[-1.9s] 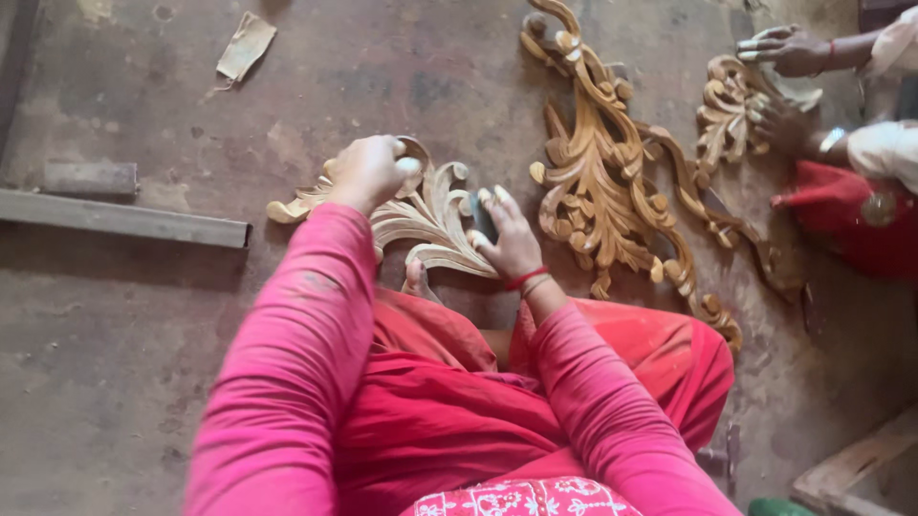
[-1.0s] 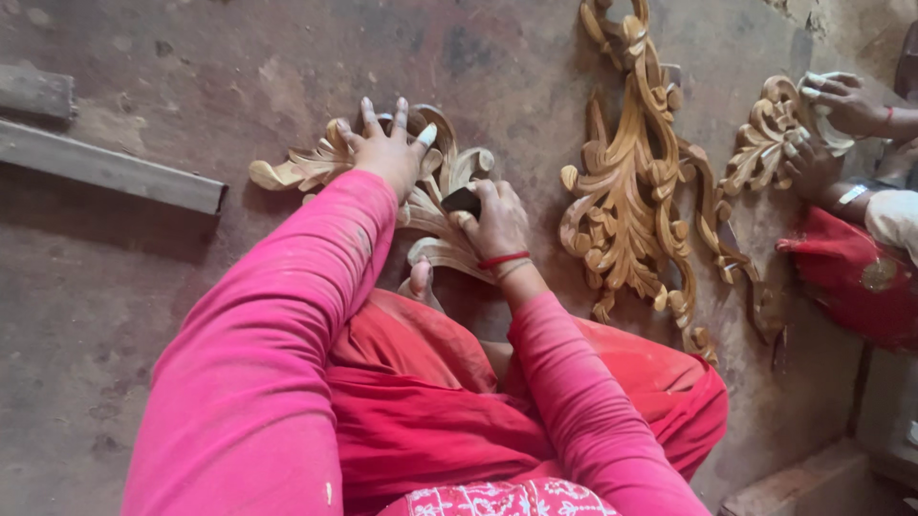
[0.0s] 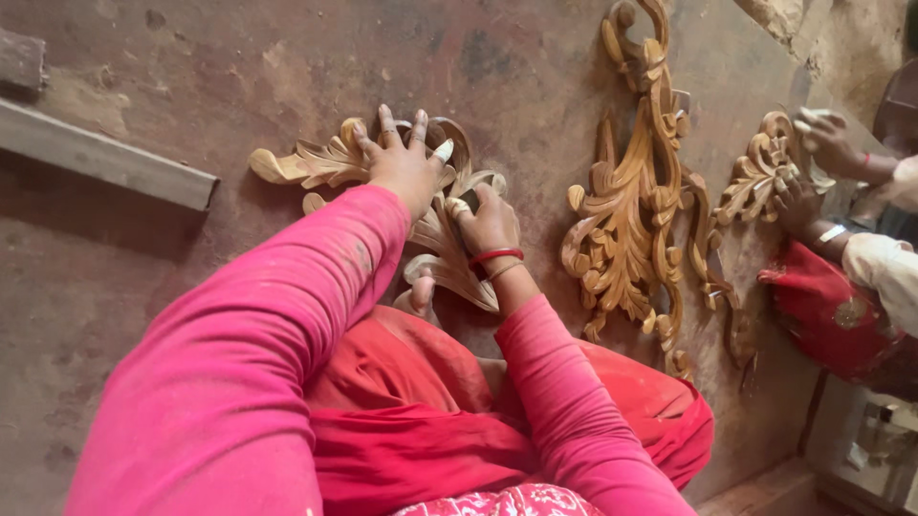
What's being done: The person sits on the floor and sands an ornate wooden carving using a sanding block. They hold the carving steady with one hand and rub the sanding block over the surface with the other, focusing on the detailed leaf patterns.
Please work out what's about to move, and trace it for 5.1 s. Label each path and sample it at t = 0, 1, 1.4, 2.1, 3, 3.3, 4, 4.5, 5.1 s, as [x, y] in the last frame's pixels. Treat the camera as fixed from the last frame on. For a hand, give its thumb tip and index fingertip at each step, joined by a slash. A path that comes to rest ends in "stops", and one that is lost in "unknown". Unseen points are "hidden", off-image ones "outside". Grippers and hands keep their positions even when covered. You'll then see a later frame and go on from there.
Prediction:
pale leaf-pattern wooden carving: [404, 198] [411, 196] [408, 202] [407, 196] [419, 201] [420, 206] [419, 201] [425, 206] [415, 212]
dark sanding block: [468, 202] [508, 170] [488, 180] [477, 209] [491, 182] [487, 193] [488, 184] [478, 170] [465, 154]
left hand: [437, 170]/[445, 147] [433, 173]/[441, 149] [437, 171]/[441, 151] [443, 178]/[444, 146] [425, 187]/[450, 149] [422, 185]/[454, 147] [418, 188]/[452, 151] [415, 195]/[429, 125] [422, 186]/[428, 135]
right hand: [447, 192]/[466, 185] [496, 162]/[511, 173] [480, 163]/[495, 170] [471, 204]/[482, 201] [496, 203]/[492, 176] [496, 216]/[487, 184] [496, 212]/[492, 183] [466, 206]/[480, 180] [466, 177]/[472, 151]

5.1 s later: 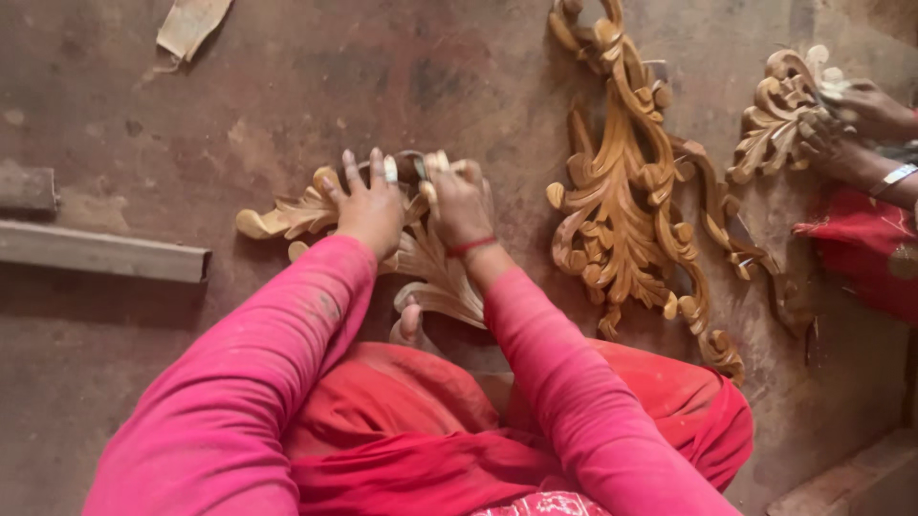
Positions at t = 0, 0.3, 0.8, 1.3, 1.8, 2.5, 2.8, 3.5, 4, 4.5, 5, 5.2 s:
pale leaf-pattern wooden carving: [390, 232] [389, 229] [392, 226] [395, 238] [392, 229] [389, 228] [390, 231] [392, 231] [391, 219] [387, 222] [395, 224] [386, 253]
dark sanding block: [423, 171] [419, 160] [428, 179] [426, 185] [448, 215] [443, 215] [446, 223] [449, 204] [445, 183] [445, 175] [466, 227] [507, 301]
left hand: [392, 207]/[389, 158] [389, 212]/[392, 170] [388, 210]/[392, 176] [394, 218]/[395, 176] [393, 202]/[391, 169] [392, 202]/[393, 168] [404, 189]/[393, 157] [403, 186]/[387, 146] [396, 185]/[388, 153] [409, 195]/[394, 158] [406, 187]/[396, 145] [394, 215]/[390, 180]
right hand: [428, 192]/[429, 167] [423, 187]/[426, 158] [430, 196]/[427, 189] [423, 194]/[421, 170] [447, 232]/[449, 203] [427, 214]/[440, 199] [429, 211]/[440, 197] [430, 189]/[443, 183] [431, 187]/[455, 190] [424, 174]/[441, 166] [452, 227]/[475, 219] [501, 283]/[519, 279]

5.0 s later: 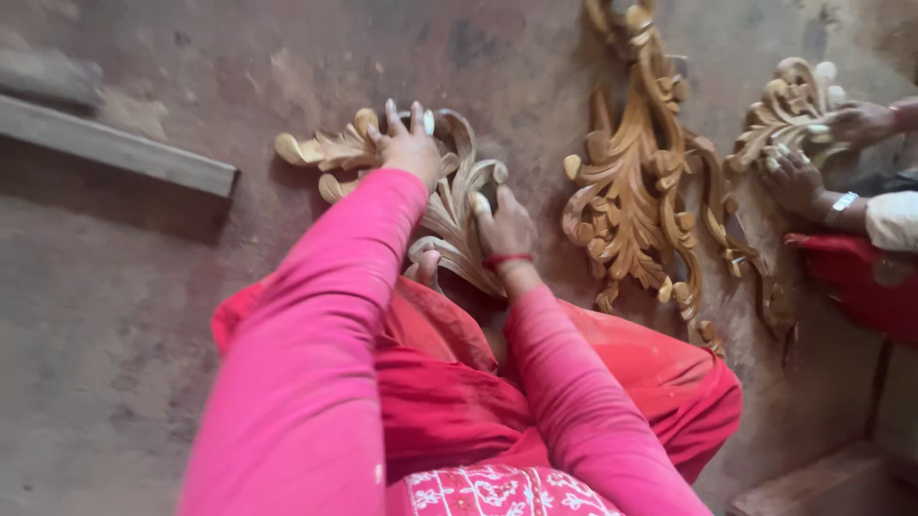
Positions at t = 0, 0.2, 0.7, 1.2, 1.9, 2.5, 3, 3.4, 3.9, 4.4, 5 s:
pale leaf-pattern wooden carving: [419, 191] [410, 214] [391, 248] [416, 212] [429, 180] [425, 170] [423, 167] [421, 161] [422, 168] stops
dark sanding block: [488, 198] [519, 269] [521, 295] [516, 215] [493, 146] [487, 117] [490, 148] [486, 148] [487, 105] [483, 130] [471, 109]
left hand: [435, 156]/[429, 117] [422, 179]/[422, 147] [413, 260]/[411, 243] [440, 212]/[421, 147] [451, 143]/[450, 102] [451, 154]/[443, 94] [443, 127]/[440, 84] [439, 120]/[438, 84] [441, 131]/[436, 88] [436, 125]/[433, 88] [443, 167]/[434, 96]
right hand: [476, 195]/[496, 192] [517, 250]/[531, 251] [520, 267]/[526, 260] [500, 208]/[522, 206] [469, 143]/[488, 145] [469, 125]/[492, 130] [468, 149]/[484, 146] [470, 152]/[490, 158] [479, 115]/[496, 118] [457, 116]/[477, 115] [449, 108]/[463, 94]

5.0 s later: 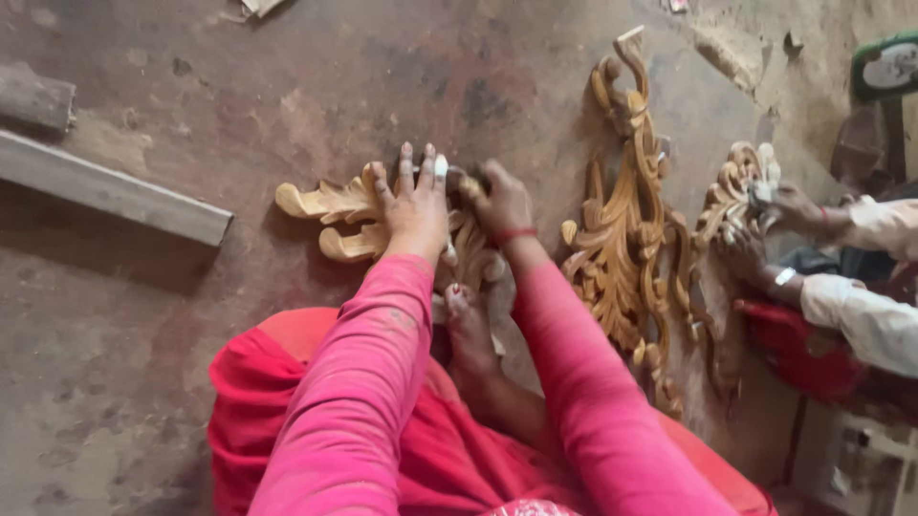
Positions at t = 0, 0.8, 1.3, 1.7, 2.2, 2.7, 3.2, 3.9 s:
dark sanding block: [478, 179] [466, 169] [477, 200] [477, 194] [462, 175] [443, 182] [494, 211] [472, 222]
left hand: [442, 233]/[441, 160] [427, 227]/[433, 163] [441, 216]/[431, 156] [422, 209]/[430, 157] [428, 241]/[425, 153] [417, 226]/[427, 154] [425, 233]/[432, 151] [431, 251]/[432, 152]
right hand: [455, 176]/[471, 164] [460, 172]/[477, 170] [454, 191]/[472, 185] [456, 192]/[473, 192] [461, 175]/[466, 167] [451, 179]/[454, 173] [486, 211]/[499, 204] [471, 245]/[476, 224]

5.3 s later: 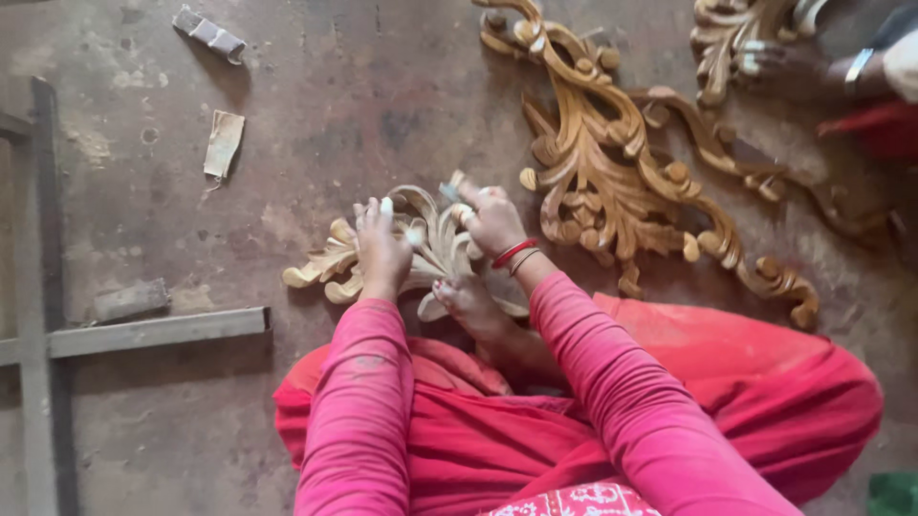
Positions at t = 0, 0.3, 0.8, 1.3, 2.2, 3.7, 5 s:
pale leaf-pattern wooden carving: [413, 255] [427, 249] [452, 243] [451, 236] [436, 240] [416, 257] [395, 289]
dark sanding block: [450, 192] [433, 220] [456, 231] [457, 211] [448, 218] [395, 198] [395, 236]
left hand: [417, 228]/[389, 194] [404, 211]/[417, 203] [467, 213]/[450, 213] [469, 208]/[452, 210] [454, 219]/[443, 219] [385, 228]/[378, 224] [397, 273]/[366, 236]
right hand: [458, 214]/[456, 192] [458, 245]/[461, 204] [505, 213]/[504, 192] [502, 209]/[502, 189] [489, 215]/[488, 192] [401, 202]/[401, 199] [390, 246]/[397, 228]

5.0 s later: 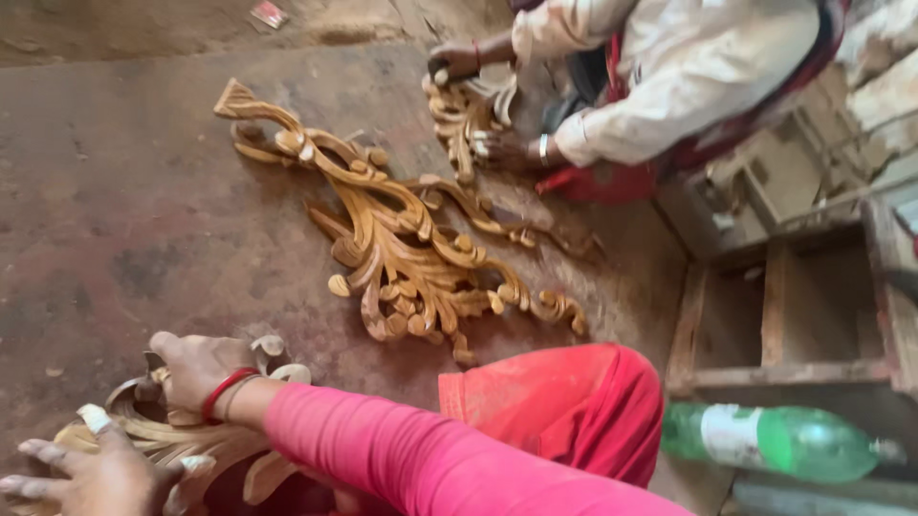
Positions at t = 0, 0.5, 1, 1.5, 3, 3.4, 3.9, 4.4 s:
pale leaf-pattern wooden carving: [172, 437] [177, 401] [171, 399] [162, 405] [155, 413] [149, 411] [140, 411] [155, 405]
dark sanding block: [155, 365] [136, 285] [145, 307] [127, 326] [123, 326] [131, 315] [114, 291] [140, 284]
left hand: [170, 413]/[99, 382] [127, 394]/[69, 361] [166, 401]/[75, 358] [177, 407]/[65, 362] [129, 405]/[59, 367] [152, 414]/[43, 369] [159, 425]/[38, 376] [122, 406]/[35, 365]
right hand: [149, 383]/[154, 355] [124, 294]/[145, 277] [126, 315]/[136, 291] [124, 332]/[122, 315] [122, 338]/[103, 308] [108, 333]/[96, 298] [108, 310]/[121, 281] [120, 302]/[133, 271]

